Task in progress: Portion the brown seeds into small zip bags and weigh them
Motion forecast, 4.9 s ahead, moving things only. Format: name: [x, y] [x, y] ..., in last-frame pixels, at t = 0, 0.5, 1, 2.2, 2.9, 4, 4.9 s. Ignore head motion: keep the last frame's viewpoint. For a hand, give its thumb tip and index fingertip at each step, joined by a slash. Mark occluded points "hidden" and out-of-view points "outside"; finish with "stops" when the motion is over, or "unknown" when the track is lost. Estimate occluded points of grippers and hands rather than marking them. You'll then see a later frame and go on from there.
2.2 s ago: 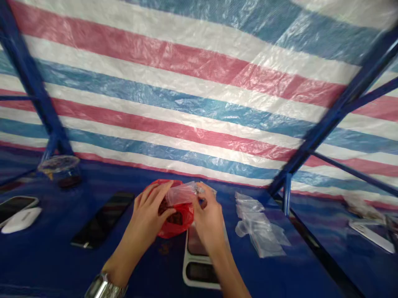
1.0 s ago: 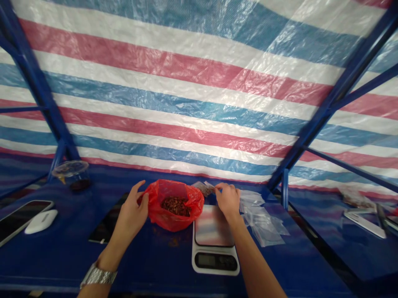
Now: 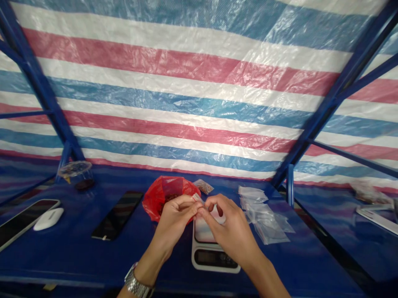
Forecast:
small clear zip bag: [199, 203] [198, 201] [194, 199] [192, 201] [177, 193] [181, 192] [181, 191]
left hand: [206, 203]/[202, 207] [202, 204]/[199, 203] [195, 200]/[194, 204] [193, 201]/[193, 207] [165, 188]/[167, 194] [177, 200]/[178, 183] [173, 196]/[179, 187]
right hand: [203, 208]/[206, 213] [202, 204]/[200, 211] [197, 202]/[196, 212] [192, 205]/[190, 214] unknown

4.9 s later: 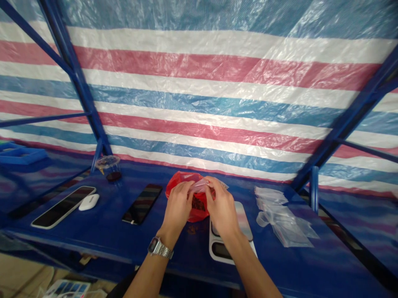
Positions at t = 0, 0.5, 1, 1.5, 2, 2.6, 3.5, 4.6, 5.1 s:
small clear zip bag: [199, 185] [249, 184] [257, 195] stops
small clear zip bag: [223, 184] [223, 184] [216, 183] [221, 173] [206, 192] [195, 190] [204, 190] [198, 184] [196, 184]
left hand: [191, 190]/[196, 182] [192, 188]/[189, 172] [187, 186]/[187, 175] [192, 185]/[193, 182] [204, 188]/[203, 193] [202, 190]/[203, 190] [205, 189]/[202, 197] [199, 192]/[199, 176] [199, 192]/[198, 179]
right hand: [207, 187]/[202, 179] [260, 186]/[257, 180] [222, 184]/[221, 184] [229, 181]/[224, 178] [218, 189]/[209, 190] [202, 193]/[201, 190] [211, 184]/[210, 186] [203, 185]/[201, 175] [204, 185]/[201, 183]

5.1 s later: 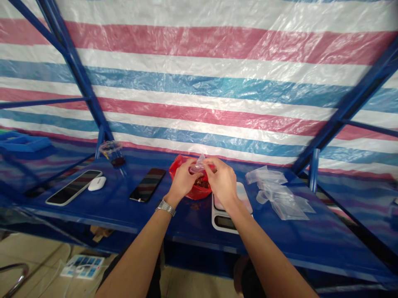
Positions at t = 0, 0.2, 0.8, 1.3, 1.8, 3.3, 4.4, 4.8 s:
red plastic bag of brown seeds: [195, 182] [195, 182] [195, 177] [196, 173] [196, 173] [197, 175] [190, 173] [190, 173]
small clear zip bag: [198, 165] [200, 162] [243, 169] stops
left hand: [201, 173]/[200, 161] [197, 171]/[195, 157] [181, 173]/[177, 167] [164, 168]/[156, 161] [161, 180]/[150, 166] [187, 168]/[181, 163] [147, 185]/[140, 172] [145, 180]/[141, 170]
right hand: [206, 165]/[203, 163] [211, 163]/[209, 162] [221, 172]/[222, 166] [220, 167]/[219, 163] [228, 164]/[228, 160] [212, 171]/[216, 163] [216, 169]/[212, 164] [216, 169]/[213, 163]

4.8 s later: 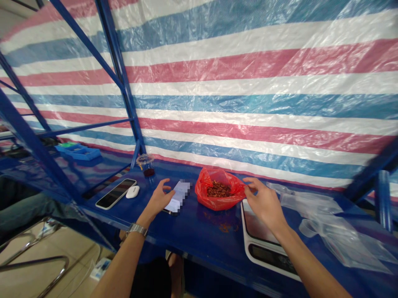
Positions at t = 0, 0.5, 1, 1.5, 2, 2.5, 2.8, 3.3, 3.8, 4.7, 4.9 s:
left hand: [172, 191]/[169, 181] [173, 185]/[173, 183] [172, 186]/[179, 187] [177, 184]/[183, 187] [180, 186]/[186, 185] [179, 193]/[181, 180] [181, 197]/[181, 179] [194, 180]/[197, 175] [202, 182]/[214, 175] [195, 187]/[205, 165] [193, 187]/[202, 163]
right hand: [247, 187]/[243, 180] [248, 187]/[243, 180] [245, 186]/[240, 181] [247, 189]/[243, 183] [246, 188]/[242, 183] [249, 188]/[245, 182] [249, 189]/[245, 182] [250, 189]/[243, 183] [244, 186]/[232, 181] [241, 187]/[228, 180] [242, 189]/[227, 174]

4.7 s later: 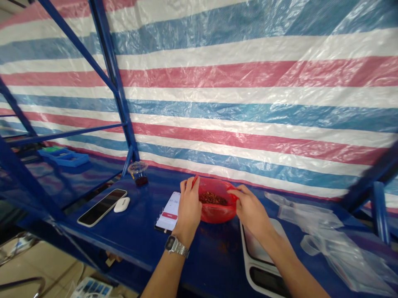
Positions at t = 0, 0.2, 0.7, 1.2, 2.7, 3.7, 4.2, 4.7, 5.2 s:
small clear zip bag: [292, 213] [292, 213] [292, 213] [292, 213] [293, 212] [256, 219] [221, 220] [200, 210] [198, 204]
small clear plastic scoop: [311, 244] [311, 244] [311, 244] [311, 244] [311, 244] [311, 241] [311, 240] [233, 199] [222, 202]
left hand: [191, 200]/[202, 176] [189, 201]/[199, 174] [190, 202]/[200, 173] [190, 204]/[199, 177] [285, 256]/[305, 272] [269, 221]/[257, 204] [233, 221]/[226, 210] [207, 210]/[199, 202] [207, 202]/[204, 203]
right hand: [240, 200]/[226, 192] [241, 203]/[226, 186] [245, 202]/[232, 179] [246, 205]/[233, 184] [290, 213]/[281, 201] [262, 220]/[256, 206] [310, 244]/[304, 228] [234, 205]/[229, 187] [232, 215]/[217, 198]

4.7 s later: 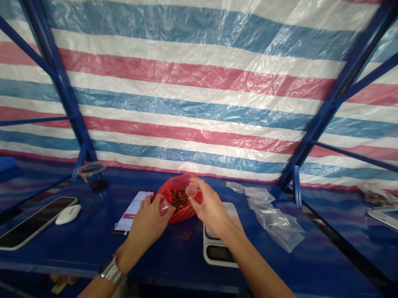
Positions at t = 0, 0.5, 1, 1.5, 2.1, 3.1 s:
small clear zip bag: [165, 207] [160, 201] [155, 200] [168, 198] [185, 196] [187, 195]
small clear plastic scoop: [192, 190] [184, 196] [176, 200] [175, 200] [198, 183] [191, 193]
left hand: [170, 206]/[164, 199] [170, 198]/[168, 199] [164, 188]/[166, 191] unknown
right hand: [194, 197]/[190, 181] [194, 206]/[182, 193] [186, 206]/[173, 185] [181, 204]/[173, 187] [197, 188]/[199, 175] [195, 197]/[184, 189]

